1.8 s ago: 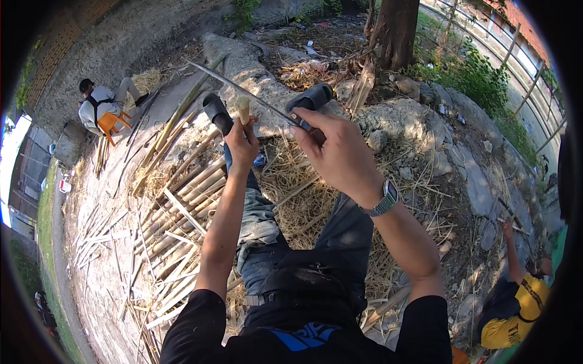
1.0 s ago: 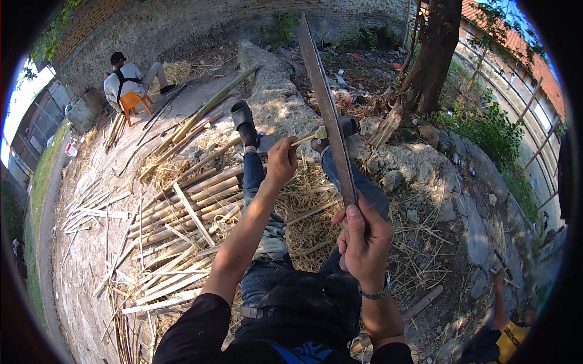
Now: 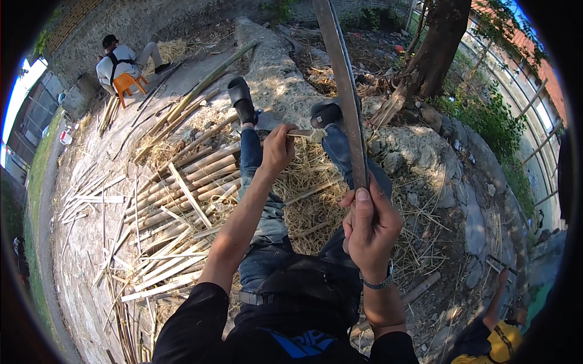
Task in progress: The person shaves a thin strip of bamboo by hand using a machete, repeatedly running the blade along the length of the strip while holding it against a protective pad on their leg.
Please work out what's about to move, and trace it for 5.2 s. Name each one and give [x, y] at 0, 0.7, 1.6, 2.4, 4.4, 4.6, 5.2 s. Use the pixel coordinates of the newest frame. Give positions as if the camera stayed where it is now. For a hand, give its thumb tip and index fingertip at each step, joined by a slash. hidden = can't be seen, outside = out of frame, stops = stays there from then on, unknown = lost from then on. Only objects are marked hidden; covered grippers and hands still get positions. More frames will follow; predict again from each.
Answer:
machete with wooden handle: [353, 123] [343, 134] [438, 140] [310, 137] [421, 160] [409, 173] [427, 171]
thin bamboo strip: [299, 133] [307, 140] [301, 145] [302, 155] [215, 136] [244, 191] [279, 173]
left hand: [290, 133]/[295, 125] [300, 122]/[308, 130] [301, 142]/[300, 128] [302, 148]/[306, 146] [65, 190]/[85, 194] [83, 226]/[96, 234] [104, 205]/[110, 198]
right hand: [361, 192]/[359, 166] [353, 209]/[359, 177] [381, 234]/[401, 198] [336, 214]/[338, 184] [371, 178]/[378, 170] [379, 156]/[385, 159] [403, 154]/[410, 159]

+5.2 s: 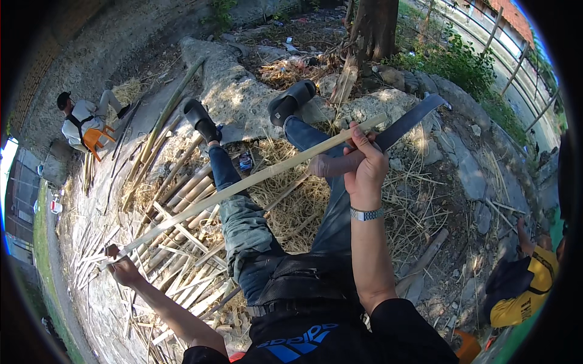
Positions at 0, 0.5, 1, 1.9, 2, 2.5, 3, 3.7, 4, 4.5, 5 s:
machete with wooden handle: [389, 136] [509, 84] [406, 59] [321, 91] [321, 92] [315, 85] [310, 86] [300, 90] [297, 93] [329, 98] [298, 102]
thin bamboo strip: [241, 185] [308, 69] [284, 63] [269, 91] [271, 90] [275, 77] [278, 85] [274, 95] [271, 96] [272, 100] [275, 111]
left hand: [105, 260]/[107, 252] [263, 112]/[237, 89] [278, 78]/[279, 74] [269, 98]/[264, 99] [268, 99]/[268, 97] [284, 79]/[281, 68] [282, 86]/[283, 79] [275, 97]/[276, 89] [271, 96]/[273, 89] [272, 98]/[272, 91] [274, 107]/[276, 100]
right hand: [356, 127]/[367, 130] [463, 31]/[475, 51] [352, 51]/[373, 58] [354, 175]/[352, 134] [351, 177]/[350, 139] [352, 176]/[352, 134] [341, 172]/[343, 134] [331, 166]/[330, 134] [328, 167]/[327, 135] [348, 177]/[346, 137] [327, 175]/[328, 142]

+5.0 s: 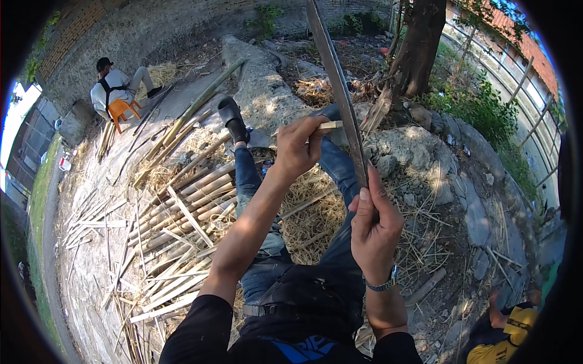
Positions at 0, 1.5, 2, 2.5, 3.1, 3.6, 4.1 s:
machete with wooden handle: [350, 123] [509, 106] [487, 92] [460, 79] [399, 46] [389, 43] [377, 46]
thin bamboo strip: [322, 126] hidden hidden hidden [323, 42] [310, 61] [310, 70]
left hand: [322, 122]/[326, 116] [356, 26]/[352, 50] unknown
right hand: [361, 191]/[368, 163] [482, 87]/[456, 47] unknown

